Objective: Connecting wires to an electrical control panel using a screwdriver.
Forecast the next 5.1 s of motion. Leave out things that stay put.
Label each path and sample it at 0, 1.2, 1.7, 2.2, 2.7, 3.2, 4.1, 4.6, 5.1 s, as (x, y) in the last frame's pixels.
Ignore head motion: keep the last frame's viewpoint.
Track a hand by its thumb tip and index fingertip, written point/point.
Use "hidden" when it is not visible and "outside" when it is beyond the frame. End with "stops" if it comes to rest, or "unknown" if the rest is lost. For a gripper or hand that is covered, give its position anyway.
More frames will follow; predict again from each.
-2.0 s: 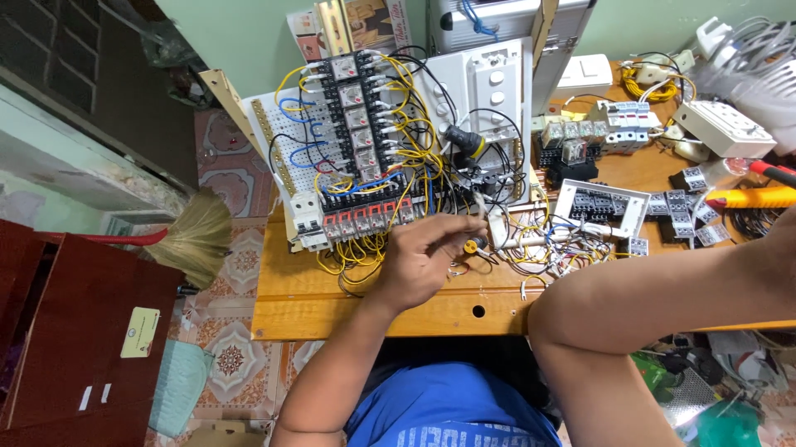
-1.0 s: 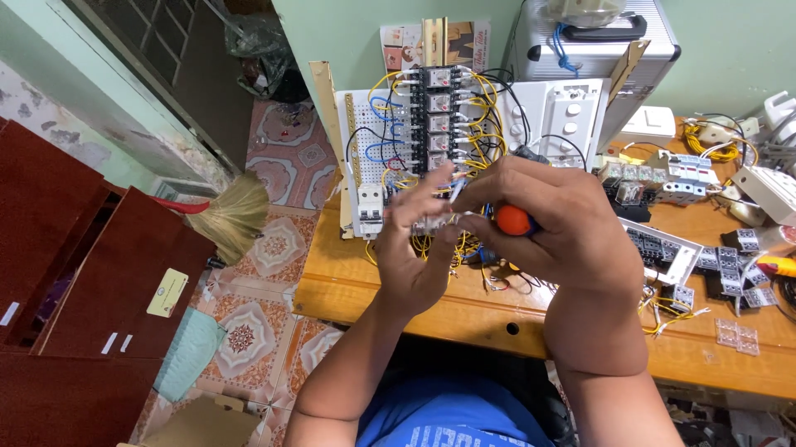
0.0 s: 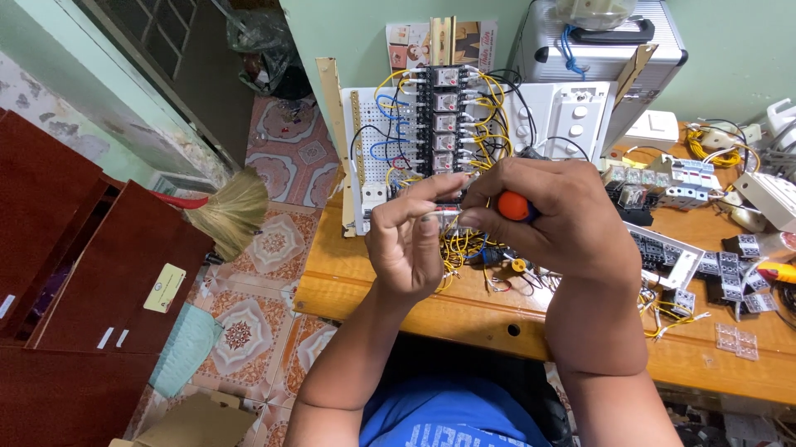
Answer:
orange and blue screwdriver: (515, 207) (508, 144) (586, 120) (578, 165) (469, 116) (435, 105) (429, 85) (419, 89) (417, 83)
short white wire: (448, 212) (444, 114) (379, 87) (384, 97) stops
left hand: (431, 221)/(428, 208) (430, 117)/(432, 105) (391, 80)/(392, 78) (397, 88)/(395, 83) (402, 92)/(400, 86) (396, 90)/(398, 91) stops
right hand: (462, 217)/(477, 207) (470, 130)/(477, 121) (547, 115)/(569, 89) (586, 163)/(619, 146) (468, 134)/(504, 125) (429, 105)/(442, 102) (423, 83)/(421, 68) (407, 93)/(414, 79) (418, 76)/(397, 60)

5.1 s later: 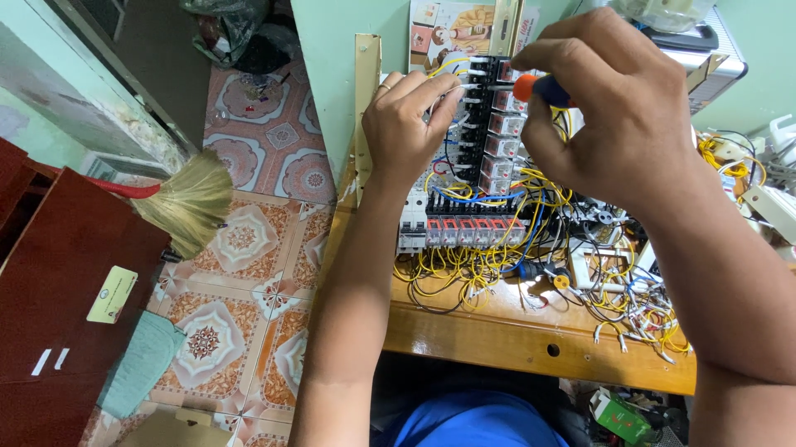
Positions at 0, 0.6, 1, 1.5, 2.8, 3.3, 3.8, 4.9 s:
right hand: (539, 81)/(516, 58) (539, 85)/(522, 64) (536, 77)/(526, 64) (533, 71)/(518, 55) (527, 67)/(522, 45) (559, 91)/(524, 65) (540, 79)/(545, 35) (517, 86)/(555, 85)

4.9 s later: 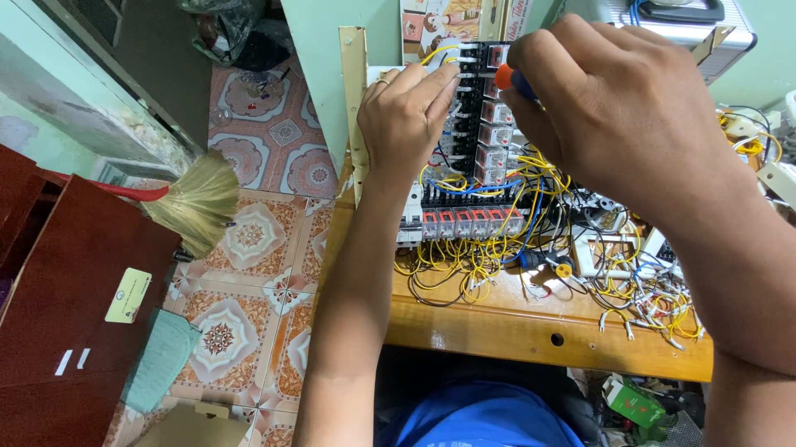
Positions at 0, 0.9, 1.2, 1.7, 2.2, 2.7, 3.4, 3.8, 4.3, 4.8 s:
orange and blue screwdriver: (512, 78) (588, 99) (708, 161) (668, 158) (663, 145) (662, 145) (649, 151) (590, 138) (520, 128) (514, 123)
short white wire: hidden (445, 81) (421, 83) (419, 73) (432, 69) (437, 77) (437, 77) (439, 75) (434, 75) (431, 77)
left hand: (453, 78)/(456, 72) (463, 103)/(439, 101) (447, 112)/(437, 107) (441, 94)/(439, 97) (441, 94)/(438, 93) (454, 111)/(450, 112) (447, 117)/(447, 120) (445, 104)/(446, 101) (441, 107)/(446, 103) (437, 102)/(441, 74)
right hand: (503, 75)/(542, 71) (569, 94)/(629, 73) outside/(750, 162) (734, 187)/(731, 145) (724, 160)/(734, 128) (720, 161)/(730, 125) (703, 162)/(721, 128) (588, 141)/(626, 112) (503, 134)/(537, 111) (498, 127)/(524, 106)

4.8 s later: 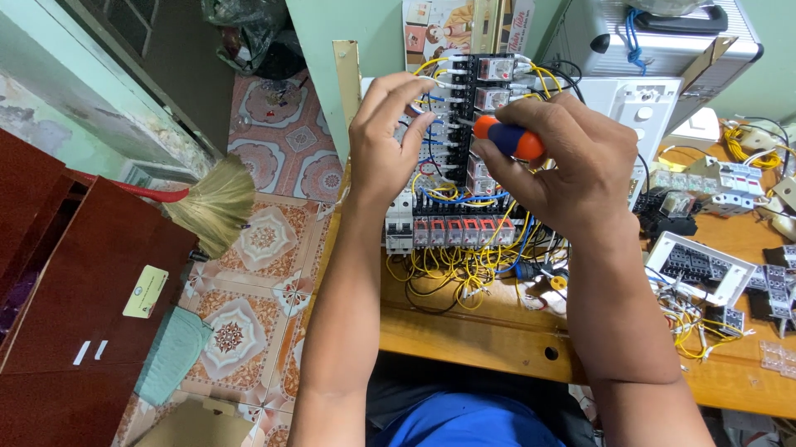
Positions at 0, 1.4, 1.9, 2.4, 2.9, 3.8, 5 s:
orange and blue screwdriver: (496, 133) (491, 149) (499, 129) (481, 134) (474, 136) (479, 127) (487, 116)
right hand: (480, 137)/(505, 117) (463, 165)/(476, 129) (470, 151)/(478, 138) (477, 150)/(483, 150) (470, 140)/(463, 140) (469, 139)/(460, 131) (485, 127)/(480, 128)

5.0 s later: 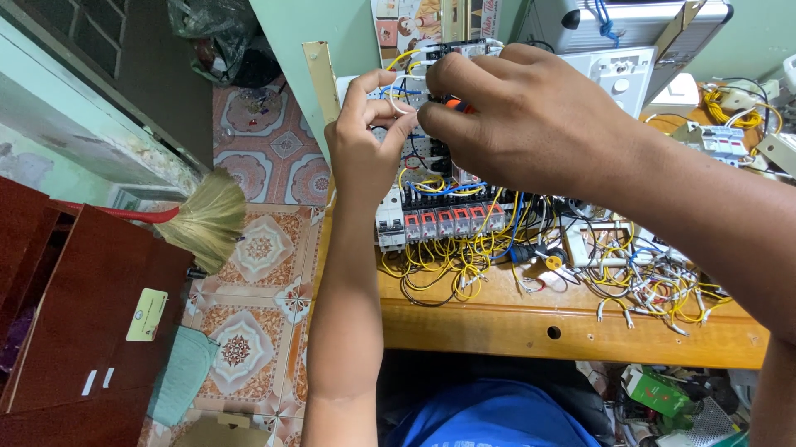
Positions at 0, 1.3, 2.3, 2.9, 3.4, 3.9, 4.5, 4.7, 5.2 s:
orange and blue screwdriver: (458, 106) (460, 102) (471, 103) (475, 104) (468, 108) (456, 114) (443, 121) (442, 123) (551, 174)
left hand: (415, 112)/(394, 79) (409, 114)/(390, 76) (410, 112)/(395, 78) (410, 117)/(406, 78) (410, 117)/(404, 79) (408, 119)/(406, 78) (412, 117)/(407, 80) (411, 118)/(407, 79) (397, 98)/(385, 85)
right hand: (457, 117)/(452, 118) (458, 117)/(442, 111) (463, 113)/(453, 112) (473, 124)/(449, 112) (442, 119)/(453, 104) (460, 119)/(426, 90) (443, 129)/(482, 122) (434, 126)/(482, 122) (527, 183)/(568, 155)

